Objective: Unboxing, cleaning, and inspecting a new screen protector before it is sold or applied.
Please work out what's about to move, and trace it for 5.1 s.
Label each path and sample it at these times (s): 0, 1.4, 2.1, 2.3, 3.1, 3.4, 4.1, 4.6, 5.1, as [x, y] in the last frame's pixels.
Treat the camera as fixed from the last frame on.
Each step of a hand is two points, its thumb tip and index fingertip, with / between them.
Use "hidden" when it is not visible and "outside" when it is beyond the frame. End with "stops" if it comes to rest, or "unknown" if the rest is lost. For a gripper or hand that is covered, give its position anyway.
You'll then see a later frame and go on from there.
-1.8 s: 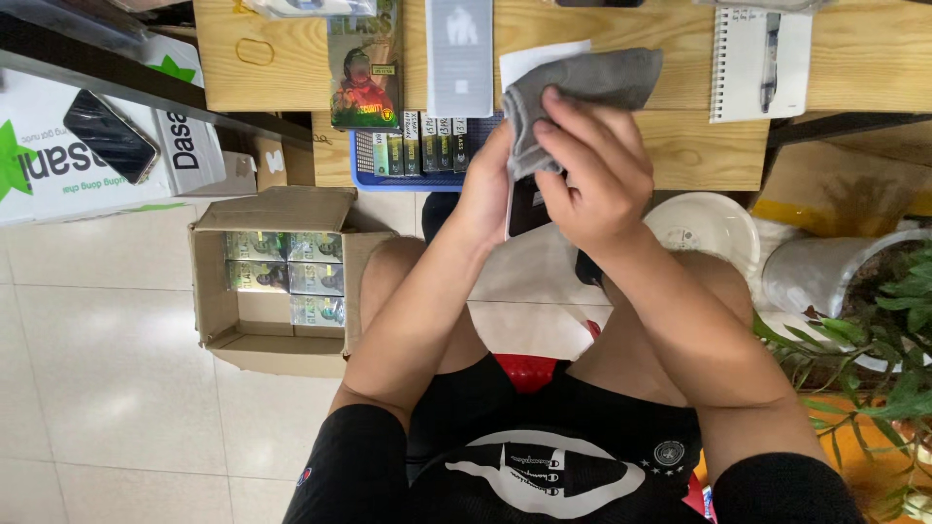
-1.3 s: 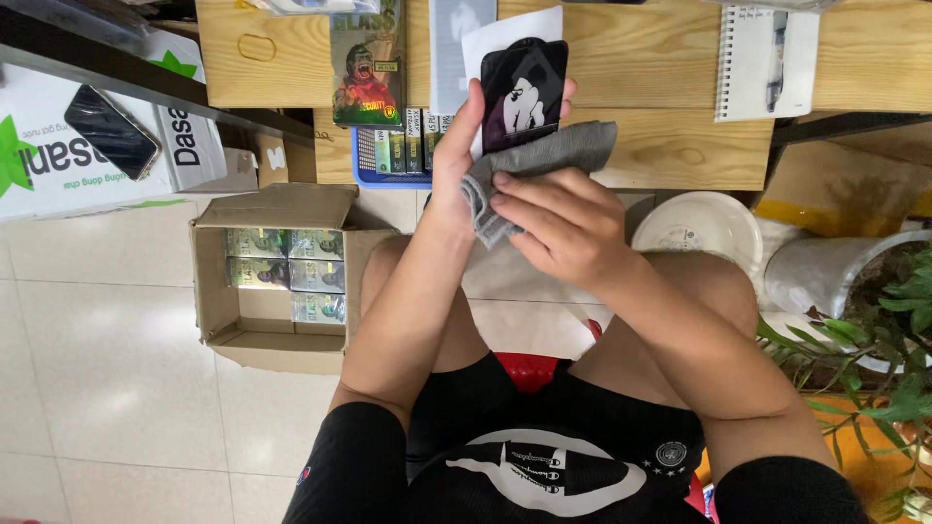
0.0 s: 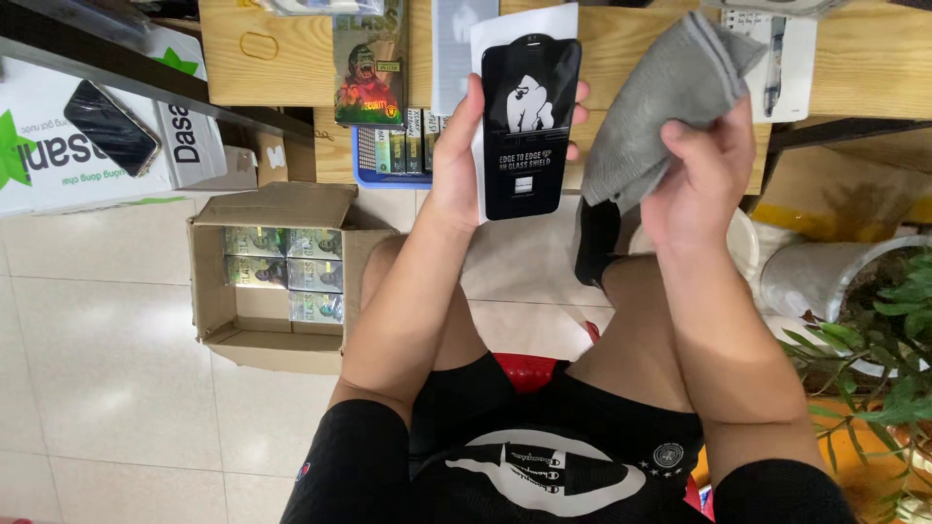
grey cleaning cloth: [666, 102] [522, 176] [486, 236] [492, 274] [596, 105] [533, 160] [516, 243] [640, 97] [669, 63]
black glass screen protector: [527, 128] [530, 119] [489, 112] [488, 109] [558, 184] [535, 107] [453, 96] [484, 113] [512, 129]
white translucent sleeve: [515, 26] [524, 36] [446, 107] [441, 107] [554, 97] [521, 46] [416, 125] [440, 124] [508, 24]
left hand: [478, 79]/[567, 65] [480, 86]/[565, 91] [432, 65]/[523, 43] [430, 65]/[516, 38] [562, 117]/[591, 118] [496, 91]/[566, 99] [386, 51]/[476, 21] [417, 62]/[517, 43] [453, 75]/[552, 62]
right hand: [673, 126]/[698, 78] [512, 214]/[496, 207] [490, 262]/[479, 258] [522, 253]/[503, 250] [600, 122]/[614, 109] [520, 194]/[505, 177] [536, 223]/[526, 216] [653, 77]/[652, 64] [674, 63]/[706, 12]

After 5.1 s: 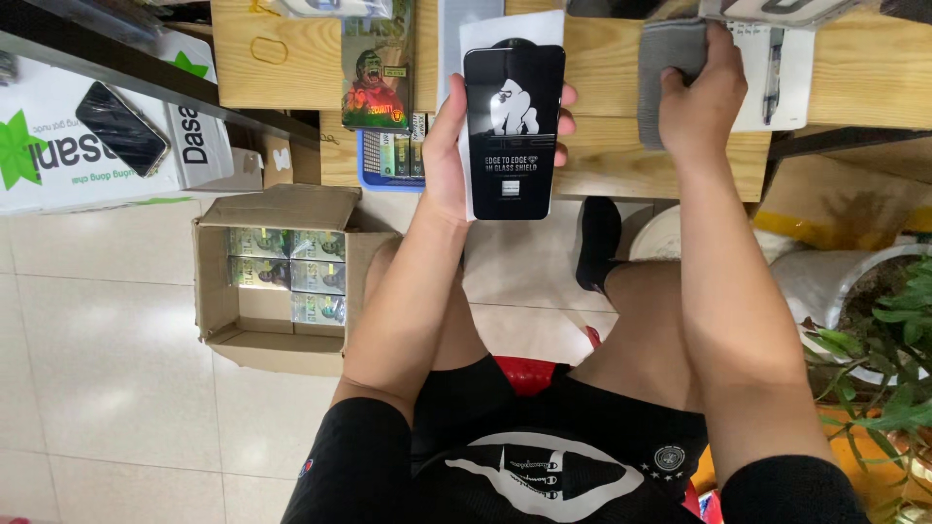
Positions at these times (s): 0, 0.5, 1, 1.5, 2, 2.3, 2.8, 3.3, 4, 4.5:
grey cleaning cloth: [667, 70] [686, 72] [670, 79] [670, 79] [663, 72] [648, 86] [647, 81] [619, 126] stops
black glass screen protector: [513, 131] [527, 142] [527, 138] [534, 142] [531, 136] [536, 139] [535, 138] [542, 151] [542, 165] [533, 155]
white translucent sleeve: [510, 29] [531, 47] [531, 39] [539, 46] [536, 40] [542, 44] [544, 43] [567, 65] [563, 88] [555, 67]
left hand: [456, 78]/[552, 66] [472, 90]/[569, 87] [476, 84]/[568, 83] [483, 88]/[573, 89] [487, 84]/[566, 80] [493, 88]/[574, 81] [497, 84]/[573, 81] [515, 91]/[579, 109] [528, 122]/[580, 137] [502, 93]/[573, 117]
right hand: [672, 70]/[703, 21] [617, 69]/[625, 45] [595, 110]/[592, 123] [582, 117]/[581, 122] [675, 58]/[699, 41] [642, 83]/[665, 67] [649, 68]/[655, 59] [615, 126]/[634, 100] [600, 133]/[648, 78] [602, 133]/[611, 105]

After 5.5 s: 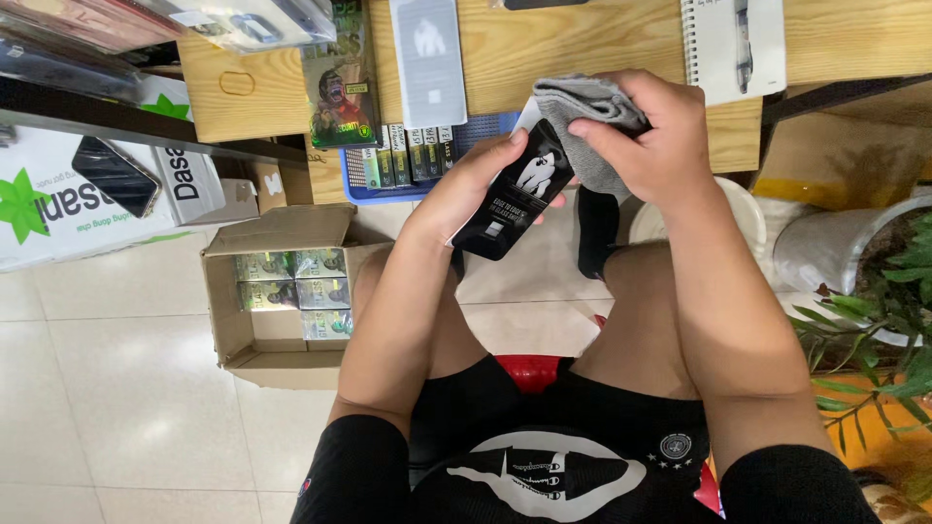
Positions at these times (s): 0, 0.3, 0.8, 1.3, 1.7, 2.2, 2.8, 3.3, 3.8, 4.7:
grey cleaning cloth: [590, 119] [588, 126] [600, 128] [610, 127] [609, 108] [602, 87] [598, 68] [580, 69] [610, 23] [610, 23]
black glass screen protector: [518, 192] [519, 197] [516, 191] [513, 186] [509, 178] [499, 169] [494, 157] [484, 144] [486, 146] [495, 150]
white translucent sleeve: [526, 119] [531, 124] [526, 113] [526, 106] [531, 93] [513, 77] [492, 60] [472, 44] [474, 47] [489, 56]
left hand: [526, 133]/[563, 147] [532, 138]/[567, 158] [518, 130]/[566, 153] [508, 128]/[555, 145] [475, 124]/[550, 128] [459, 113]/[539, 108] [434, 106]/[530, 92] [423, 99]/[513, 77] [421, 102]/[516, 80] [435, 106]/[531, 92]
right hand: [574, 121]/[595, 91] [570, 125]/[584, 96] [576, 125]/[593, 98] [586, 125]/[603, 94] [591, 100]/[605, 73] [611, 52]/[614, 34] [623, 47]/outside [598, 49]/[608, 11] [554, 67]/[552, 76] [560, 66]/[569, 85]

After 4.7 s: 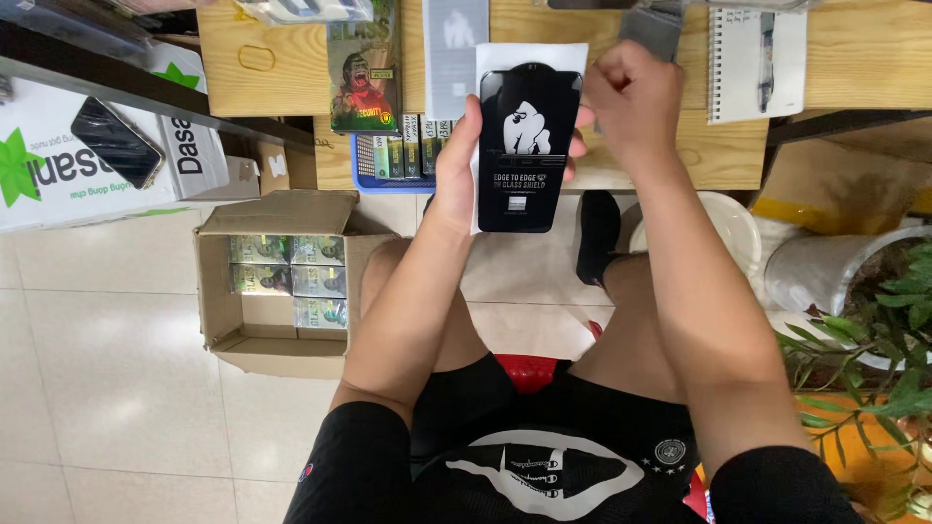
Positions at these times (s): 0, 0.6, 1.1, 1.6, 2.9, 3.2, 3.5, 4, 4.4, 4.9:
black glass screen protector: [526, 148] [578, 199] [603, 168] [625, 123] [707, 106] [668, 90] [613, 95] hidden hidden hidden
white translucent sleeve: [530, 54] [522, 206] [538, 225] [554, 104] [585, 206] [586, 191] [584, 164] [567, 150] [523, 85] [563, 98]
left hand: [473, 99]/[566, 94] [563, 135]/[604, 158] [562, 123]/[588, 135] [526, 107]/[551, 101] [602, 182]/[560, 197] [594, 164]/[593, 174] [575, 131]/[577, 145] [553, 113]/[558, 119] [479, 82]/[447, 52] [540, 99]/[489, 97]
right hand: [590, 71]/[597, 91] [652, 119]/[598, 64] [691, 52]/[633, 41] [758, 44]/[708, 29] [840, 39]/[707, 10] [783, 34]/[694, 10] [686, 51]/[600, 83] [630, 81]/[596, 67] [556, 123]/[588, 133] [559, 92]/[641, 79]

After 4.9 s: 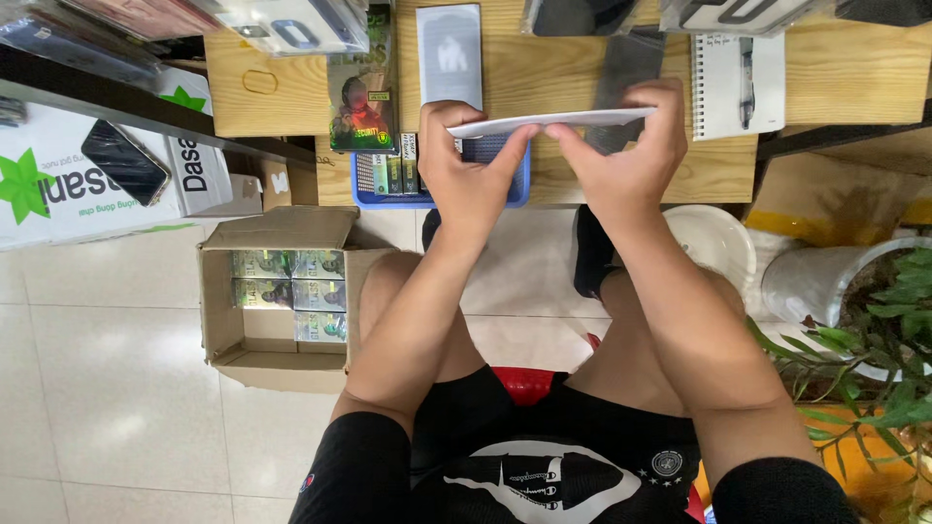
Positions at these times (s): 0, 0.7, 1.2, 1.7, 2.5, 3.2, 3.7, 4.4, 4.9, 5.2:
white translucent sleeve: [550, 121] [541, 101] [543, 102] [530, 99] [534, 103] [501, 103] [506, 113] [541, 72] stops
left hand: [529, 122]/[480, 120] [487, 107]/[468, 100] [482, 106]/[438, 61] [499, 102]/[471, 107] [485, 102]/[468, 99] [457, 95]/[452, 71] [494, 113]/[484, 78] [551, 187]/[542, 129] [489, 132]/[469, 100] [477, 129]/[450, 88]
right hand: [547, 115]/[625, 102] [592, 97]/[612, 99] [609, 94]/[637, 48] [593, 107]/[613, 129] [589, 103]/[613, 112] [564, 124]/[570, 139] [537, 145]/[536, 124] [549, 113]/[559, 93] [534, 145]/[540, 94] [536, 137]/[539, 91]

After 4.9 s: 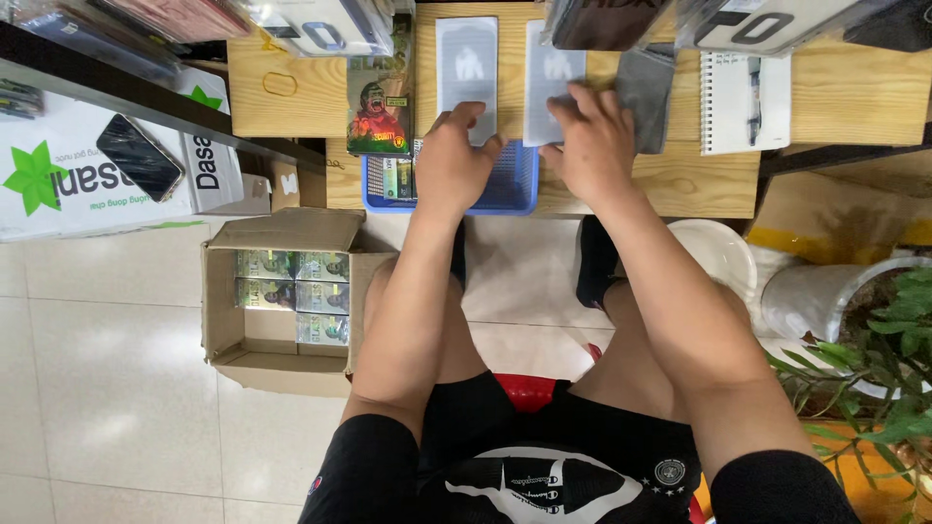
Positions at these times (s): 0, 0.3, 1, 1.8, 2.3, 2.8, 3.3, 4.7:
white sleeve with screen protector: [466, 76] [466, 76] [468, 73] [467, 73] [484, 87] [489, 138] [514, 137] [580, 223]
left hand: [500, 138]/[481, 107] [488, 135]/[463, 95] [495, 127]/[444, 75] [496, 127]/[436, 99] [468, 108]/[468, 110] [450, 103]/[536, 98] [466, 102]/[565, 124] [551, 166]/[618, 205]
right hand: [542, 153]/[550, 103] [544, 146]/[549, 101] [531, 150]/[545, 120] [523, 170]/[531, 138] [515, 153]/[520, 131] [511, 198]/[504, 207] [518, 205]/[519, 185] [668, 180]/[608, 102]

